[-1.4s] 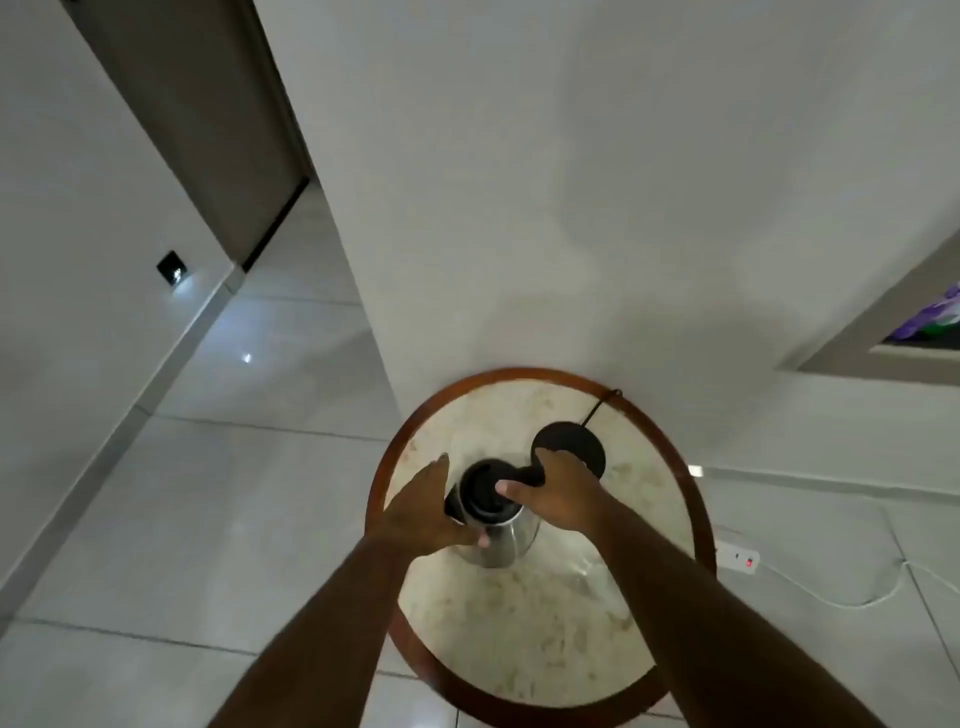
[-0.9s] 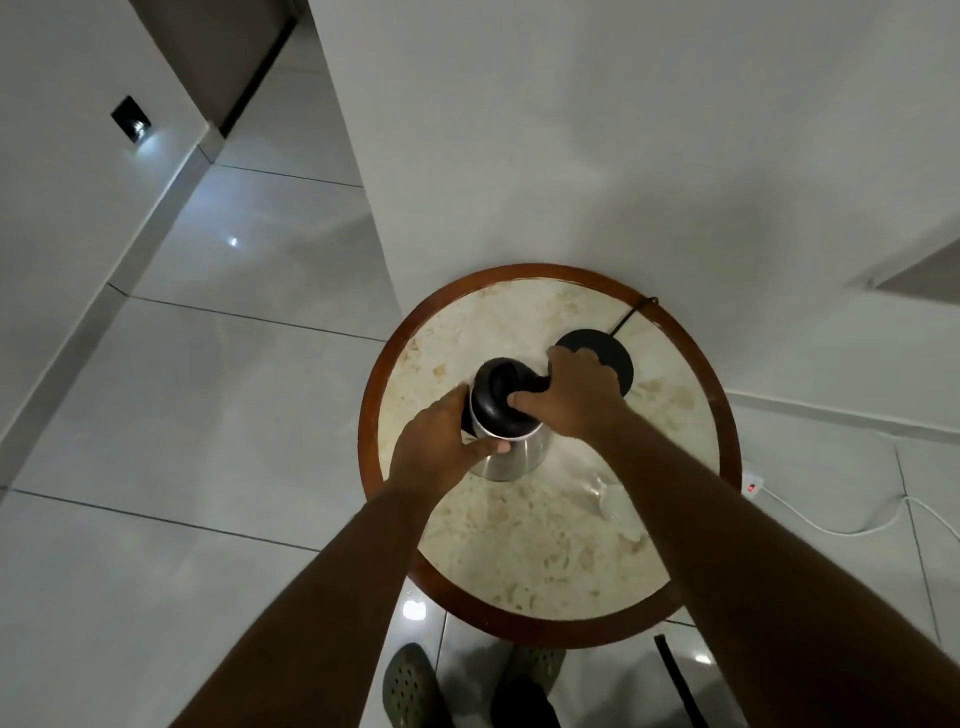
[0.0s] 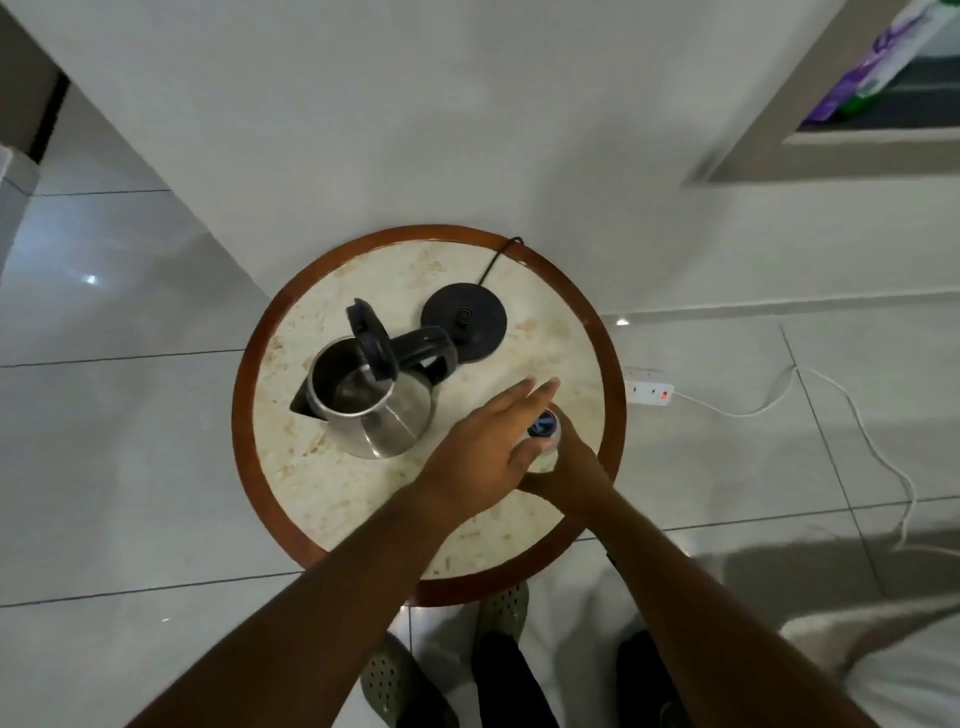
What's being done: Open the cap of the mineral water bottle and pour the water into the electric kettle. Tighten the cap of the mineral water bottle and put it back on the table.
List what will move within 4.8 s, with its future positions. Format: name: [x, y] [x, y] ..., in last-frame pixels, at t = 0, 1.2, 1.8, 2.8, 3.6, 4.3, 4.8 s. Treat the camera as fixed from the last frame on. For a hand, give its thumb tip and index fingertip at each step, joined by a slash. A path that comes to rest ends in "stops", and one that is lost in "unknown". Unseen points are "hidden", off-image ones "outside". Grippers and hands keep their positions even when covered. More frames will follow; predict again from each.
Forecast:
clear plastic water bottle: [545, 446] [481, 439] [428, 477] [447, 474] [478, 440] [533, 425] [523, 426]
dark blue bottle cap: [542, 426] [339, 459] [262, 431] [285, 428] [458, 412] [554, 415] [546, 419]
left hand: [547, 432]/[554, 378] [363, 452]/[342, 443] [279, 431]/[254, 408] [298, 425]/[282, 411] [472, 419]/[461, 378] [565, 431]/[554, 387] [570, 433]/[548, 402]
right hand: [497, 482]/[533, 407] [447, 465]/[483, 413] [367, 468]/[411, 426] [379, 471]/[423, 411] [446, 468]/[468, 411] [564, 416]/[565, 375] [547, 414]/[543, 399]

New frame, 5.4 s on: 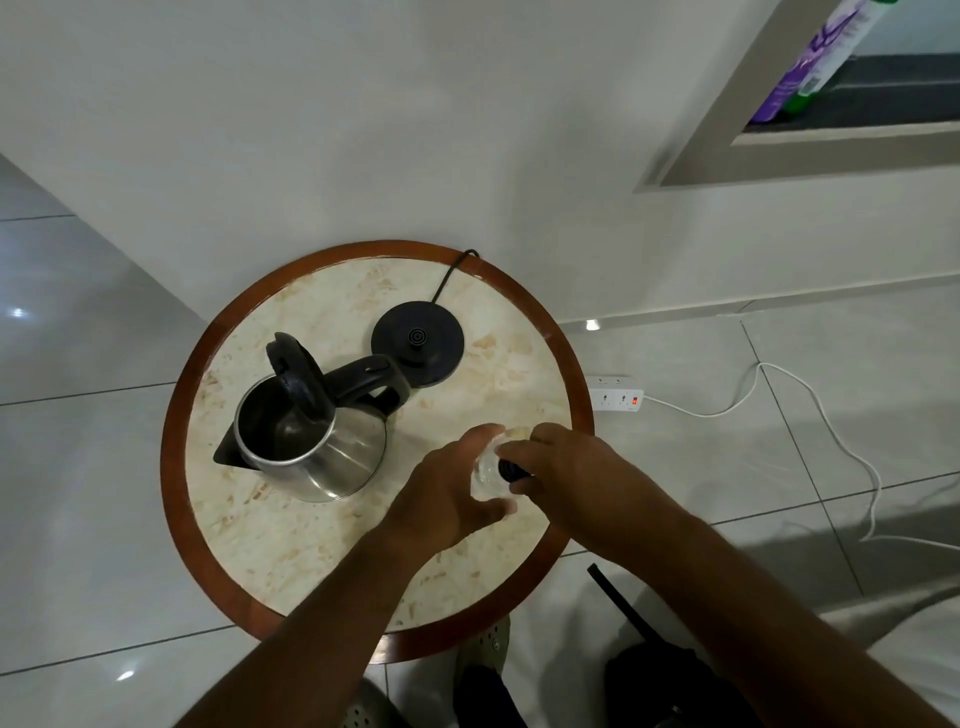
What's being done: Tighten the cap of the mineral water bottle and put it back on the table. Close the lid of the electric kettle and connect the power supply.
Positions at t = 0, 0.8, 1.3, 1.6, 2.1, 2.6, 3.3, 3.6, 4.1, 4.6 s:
stainless steel electric kettle: [312, 431] [312, 431] [312, 431] [314, 426] [309, 419] [342, 401] [407, 306] [415, 306] [423, 313] [426, 314]
left hand: [525, 498]/[501, 425] [525, 502]/[521, 445] [466, 531]/[427, 456] [307, 481]/[263, 461] [295, 449]/[243, 413] [339, 425]/[301, 363] [401, 306]/[387, 242] [412, 301]/[393, 244] [414, 321]/[395, 264] [420, 287]/[387, 238]
right hand: [506, 482]/[493, 439] [509, 492]/[508, 452] [492, 467]/[521, 423] [322, 345]/[380, 304] [261, 411]/[319, 345] [389, 381]/[400, 380] [454, 281]/[467, 266] [466, 277]/[485, 267] [468, 290]/[491, 255] [468, 287]/[495, 240]

